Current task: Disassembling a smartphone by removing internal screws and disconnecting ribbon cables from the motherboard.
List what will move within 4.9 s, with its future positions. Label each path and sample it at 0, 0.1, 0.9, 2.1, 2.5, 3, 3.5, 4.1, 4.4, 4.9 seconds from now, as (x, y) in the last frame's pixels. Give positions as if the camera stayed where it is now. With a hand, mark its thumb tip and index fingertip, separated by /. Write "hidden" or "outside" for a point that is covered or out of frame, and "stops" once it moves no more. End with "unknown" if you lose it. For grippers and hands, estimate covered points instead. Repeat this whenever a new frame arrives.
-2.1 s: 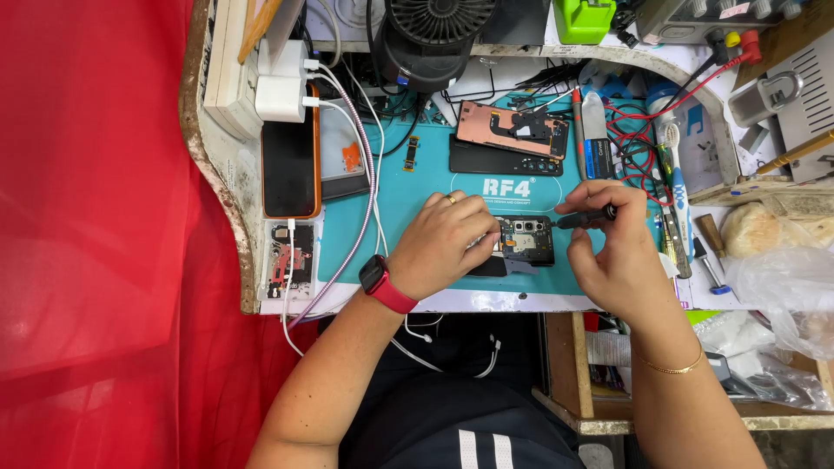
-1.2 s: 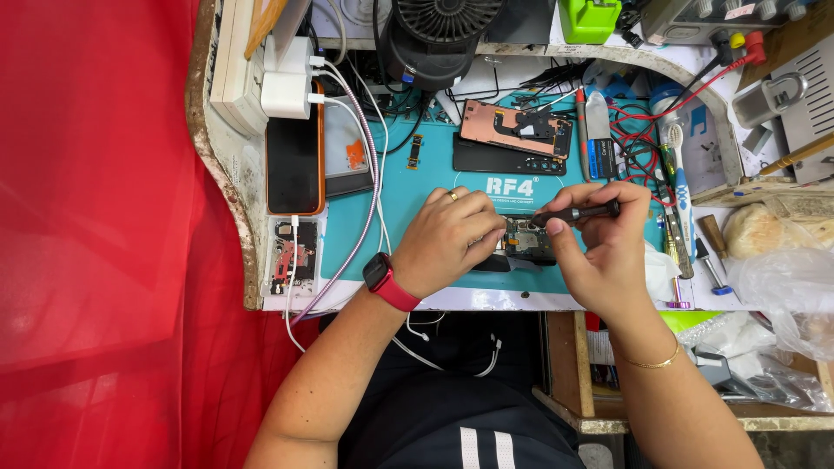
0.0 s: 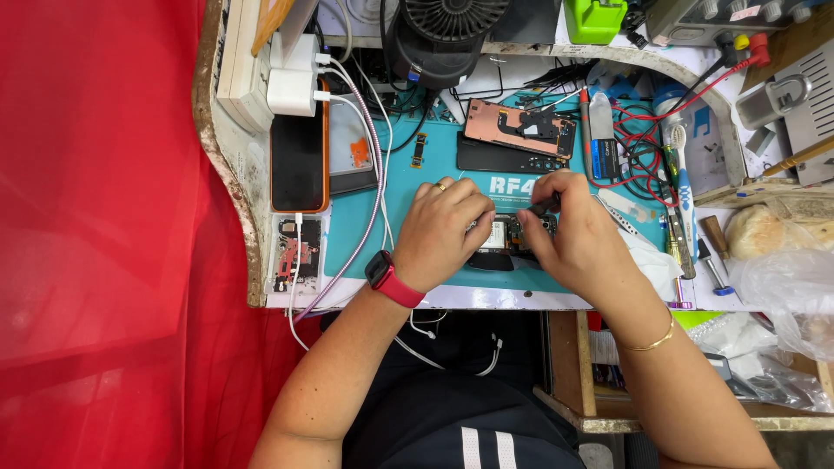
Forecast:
black precision screwdriver: (542, 207) (537, 211) (543, 210) (566, 208) (584, 204) (652, 206) (650, 209) (600, 224) stops
left hand: (489, 214)/(487, 218) (490, 214)/(488, 217) (494, 216)/(488, 221) (497, 219)/(501, 221) (500, 219)/(500, 221) (336, 153)/(344, 156) (339, 154)/(345, 156) (494, 263)/(498, 228) (495, 261)/(496, 228) (494, 250)/(502, 242)
right hand: (524, 221)/(540, 200) (533, 226)/(540, 202) (522, 220)/(544, 200) (546, 219)/(574, 196) (562, 208)/(608, 189) (621, 208)/(668, 197) (630, 211)/(668, 168) (531, 257)/(522, 250) (528, 255)/(518, 246) (523, 249)/(521, 247)

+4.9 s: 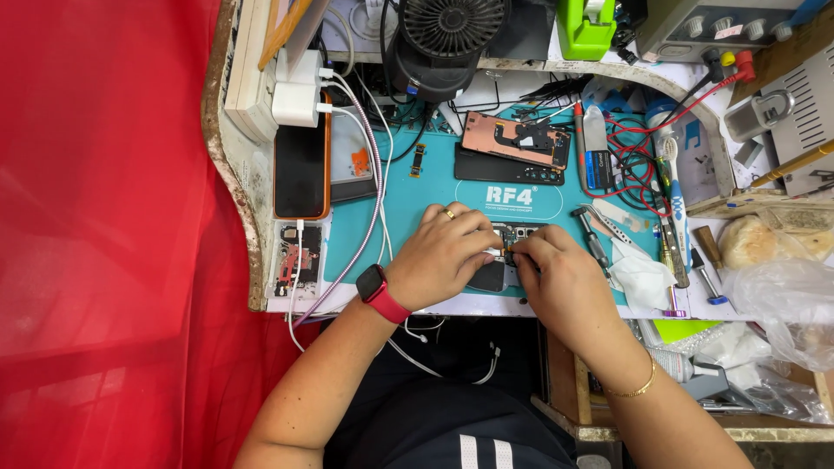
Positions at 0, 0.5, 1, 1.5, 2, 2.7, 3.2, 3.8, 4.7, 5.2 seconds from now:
opened foldable smartphone: (503, 244) (511, 243) (490, 244) (490, 244) (489, 244) (481, 243) (481, 244) (493, 245) stops
black charging coil cover: (494, 275) (494, 275) (494, 275) (494, 275) (494, 275) (494, 275) (494, 275) (501, 265) (497, 268) (493, 180)
left hand: (490, 256)/(497, 248) (498, 252)/(492, 258) (459, 208)/(471, 212) (336, 151)/(344, 157) (475, 263)/(475, 251) (464, 259)/(475, 241) (464, 257)/(474, 246) (482, 262)/(478, 258) (481, 267)/(485, 270) (472, 199)/(484, 199)
right hand: (519, 255)/(517, 254) (523, 245)/(527, 251) (528, 257)/(523, 254) (524, 255)/(521, 256) (511, 263)/(509, 262) (503, 263)/(507, 260) (498, 255)/(507, 258) (511, 242)/(512, 244) (539, 256)/(529, 244) (589, 231)/(584, 223)

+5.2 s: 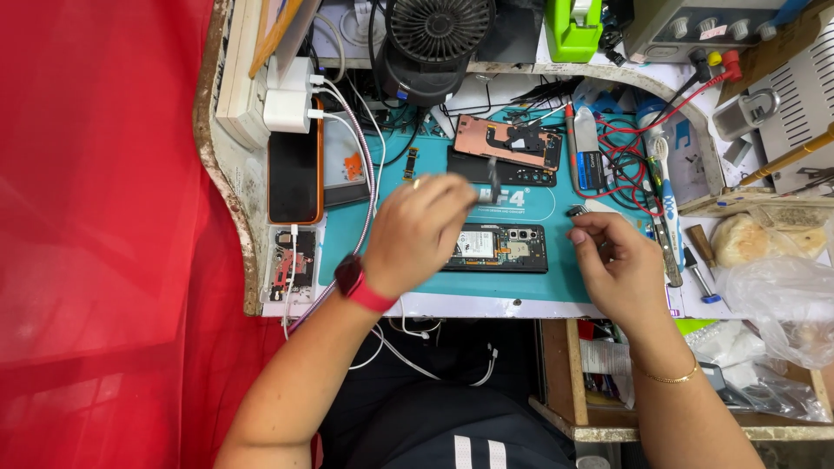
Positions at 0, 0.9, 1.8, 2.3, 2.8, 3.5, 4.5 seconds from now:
black charging coil cover: (485, 182) (495, 128) stops
left hand: (464, 202)/(476, 202) (485, 287)/(498, 215) (473, 284)/(496, 225) stops
right hand: (582, 232)/(577, 224) (565, 249)/(555, 240) (548, 262)/(538, 274) (525, 277)/(519, 280) (517, 279)/(520, 282) (520, 279)/(526, 282) (564, 122)/(553, 112)

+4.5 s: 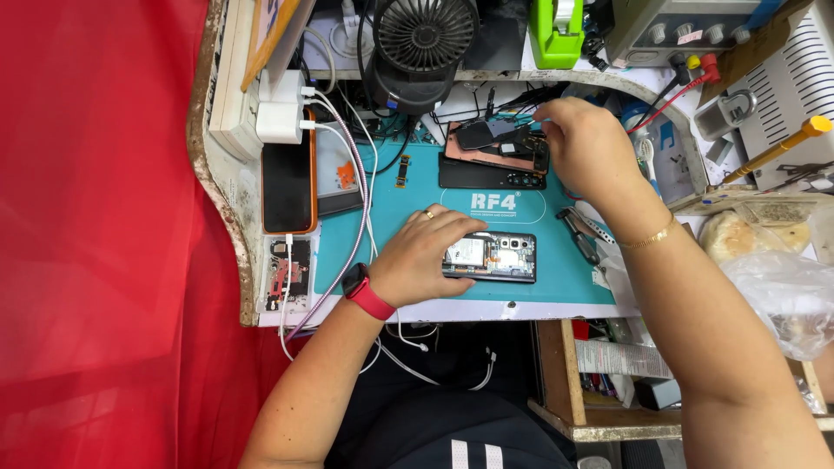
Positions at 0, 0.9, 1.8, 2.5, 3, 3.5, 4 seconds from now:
opened foldable smartphone: (480, 255) (480, 242) (478, 241) (486, 231) (530, 243) (536, 264) (492, 245)
left hand: (468, 285)/(483, 228) (469, 271)/(484, 218) (470, 270)/(482, 214) (474, 266)/(470, 201) (519, 278)/(512, 214) (523, 269)/(529, 234) (462, 241)/(501, 226)
right hand: (551, 126)/(540, 118) (502, 257)/(498, 247) (505, 270)/(489, 250) (561, 224)/(570, 197) (546, 265)/(554, 214) (545, 267)/(559, 251) (569, 258)/(562, 288)

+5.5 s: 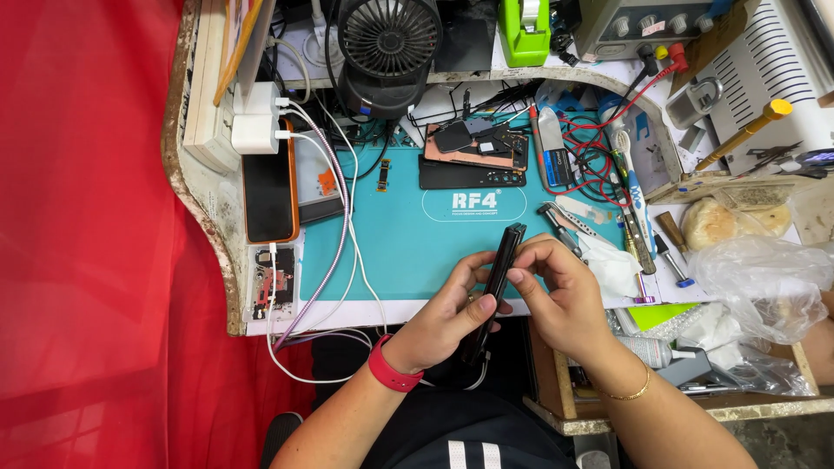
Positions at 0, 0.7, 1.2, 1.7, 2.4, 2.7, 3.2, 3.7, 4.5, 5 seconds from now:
opened foldable smartphone: (494, 292) (467, 265) (482, 268) (475, 254) (475, 250) (480, 247) (454, 246) (449, 248) (466, 255) (462, 258)
left hand: (494, 298)/(499, 254) (462, 302)/(470, 243) (474, 315)/(483, 240) (478, 291)/(453, 237) (484, 268)/(424, 231) (478, 263)/(424, 218) (447, 253)/(420, 186) (437, 258)/(416, 186) (472, 251)/(481, 209) (419, 220)/(429, 201)
right hand: (512, 268)/(517, 266) (465, 331)/(485, 273) (468, 337)/(494, 284) (472, 307)/(485, 268) (481, 284)/(503, 260) (478, 279)/(500, 254) (505, 257)/(507, 251) (566, 225)/(553, 244) (535, 253)/(535, 239) (512, 272)/(517, 238)

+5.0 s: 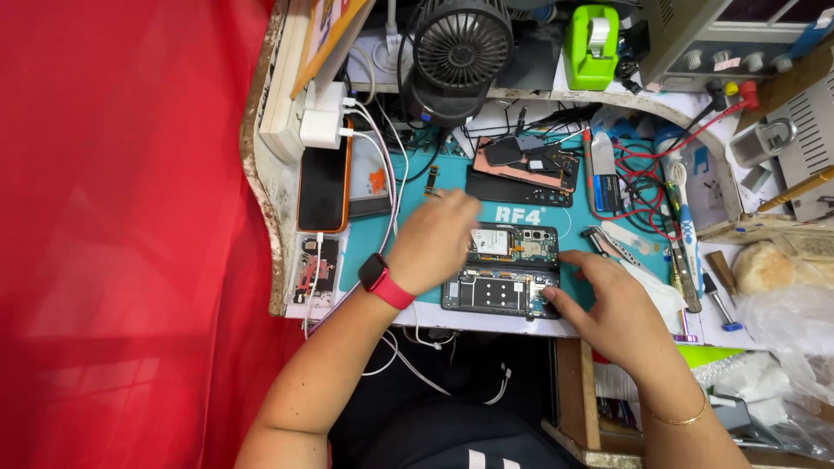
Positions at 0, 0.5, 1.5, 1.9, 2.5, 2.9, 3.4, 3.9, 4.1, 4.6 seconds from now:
small black and orange ribbon cable: (431, 180) (472, 196) (562, 231) (559, 241) (550, 231) (549, 232) (548, 227) (542, 220) stops
left hand: (464, 228)/(476, 210) (432, 165)/(438, 159) (556, 224)/(562, 206) (554, 241)/(561, 209) (540, 217)/(548, 197) (537, 215)/(544, 198) (535, 206)/(548, 196) (533, 211)/(540, 194) (532, 208)/(540, 190) (538, 214)/(547, 198)
right hand: (553, 289)/(560, 256) (574, 272)/(577, 254) (566, 244)/(572, 229) (560, 255)/(570, 237) (552, 261)/(551, 248) (558, 257)/(552, 247) (561, 256)/(552, 244) (562, 256)/(551, 235) stops

